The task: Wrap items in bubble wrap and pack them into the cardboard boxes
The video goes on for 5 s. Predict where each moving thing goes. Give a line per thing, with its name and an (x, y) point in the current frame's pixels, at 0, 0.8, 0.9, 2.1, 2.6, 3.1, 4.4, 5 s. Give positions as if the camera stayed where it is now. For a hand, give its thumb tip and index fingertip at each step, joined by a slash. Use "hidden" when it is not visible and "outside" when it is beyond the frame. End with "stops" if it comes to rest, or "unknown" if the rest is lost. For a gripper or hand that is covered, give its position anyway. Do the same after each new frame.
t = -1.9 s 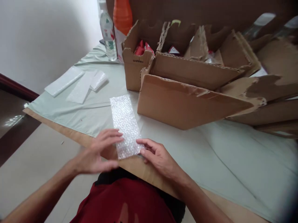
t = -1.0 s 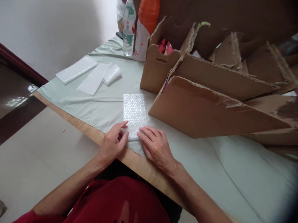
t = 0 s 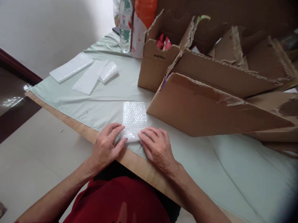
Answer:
bubble wrap strip: (134, 123) (135, 127) (136, 130) (157, 153) (290, 180) outside (182, 163) (216, 181)
left hand: (123, 137)/(125, 128) (127, 138)/(130, 130) (126, 138)/(129, 129) (149, 152)/(160, 145) (194, 105)/(229, 78) (196, 109)/(210, 100) (155, 147)/(155, 119) (151, 152)/(146, 154)
right hand: (142, 139)/(138, 136) (141, 139)/(136, 134) (141, 139)/(136, 135) (163, 163)/(172, 135) outside outside (203, 169)/(194, 167) (284, 203)/(280, 198)

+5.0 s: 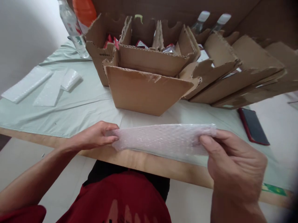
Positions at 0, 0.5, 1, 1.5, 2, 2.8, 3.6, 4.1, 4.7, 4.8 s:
bubble wrap strip: (164, 139) (146, 138) (144, 138) (143, 139) (148, 137) (153, 73) (154, 81) (155, 75) (152, 75) (152, 75)
left hand: (119, 137)/(116, 140) (122, 132)/(127, 121) (127, 143)/(132, 131) (116, 128)/(115, 122) (105, 134)/(111, 139) (123, 50)/(126, 59) unknown
right hand: (198, 135)/(197, 133) (166, 137)/(166, 125) (187, 146)/(186, 136) (172, 137)/(175, 132) (183, 147)/(176, 147) unknown

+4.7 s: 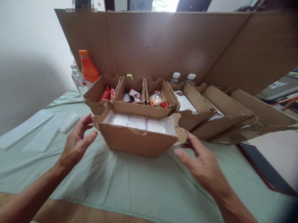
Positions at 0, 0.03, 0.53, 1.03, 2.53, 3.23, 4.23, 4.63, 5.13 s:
bubble wrap strip: (139, 123) (139, 123) (122, 154) (186, 195) (66, 106) (81, 87) (78, 93) stops
cardboard box with white and purple packs: (138, 134) (138, 134) (120, 163) outside (67, 116) (82, 100) (73, 105) stops
left hand: (96, 129)/(92, 114) (100, 131)/(97, 116) (91, 173)/(89, 156) (120, 211)/(107, 141) unknown
right hand: (175, 147)/(176, 131) (170, 146)/(171, 130) (153, 179)/(166, 148) unknown

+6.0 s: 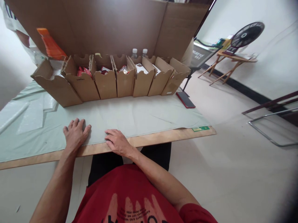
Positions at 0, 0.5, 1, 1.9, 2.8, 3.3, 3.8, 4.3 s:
left hand: (88, 125)/(84, 121) (88, 125)/(84, 121) (88, 125)/(84, 121) (88, 125)/(84, 121) (143, 81)/(146, 66) (141, 77)/(140, 77) (140, 116)/(144, 111) (139, 116)/(142, 112)
right hand: (106, 142)/(103, 140) (106, 142)/(104, 140) (107, 142)/(103, 140) (118, 131)/(114, 130) (179, 86)/(183, 82) (176, 83)/(178, 81) (185, 68)/(188, 67) (175, 63)/(177, 62)

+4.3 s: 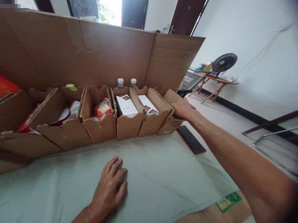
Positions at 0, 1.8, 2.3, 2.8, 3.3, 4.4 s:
bubble wrap strip: hidden (113, 190) (112, 185) (111, 185) (117, 184) (126, 186)
bubble wrap strip: hidden hidden hidden (148, 114) (137, 165) (107, 188)
left hand: (122, 180)/(126, 171) (118, 222)/(126, 202) (117, 221)/(123, 203) outside/(127, 197) (128, 217)/(132, 203) (77, 218)/(70, 181)

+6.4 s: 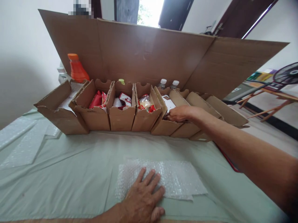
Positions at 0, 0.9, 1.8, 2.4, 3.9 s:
bubble wrap strip: (161, 180) (174, 195) (174, 195) (174, 195) hidden
wide bubble wrap sheet: (168, 115) (166, 181) outside outside (161, 191)
left hand: (166, 214)/(164, 190) (162, 213)/(148, 160) outside outside/(134, 202) (156, 214)/(156, 186)
right hand: (165, 115)/(170, 116) (189, 178)/(179, 185) outside outside/(148, 219) (146, 106)/(147, 108)

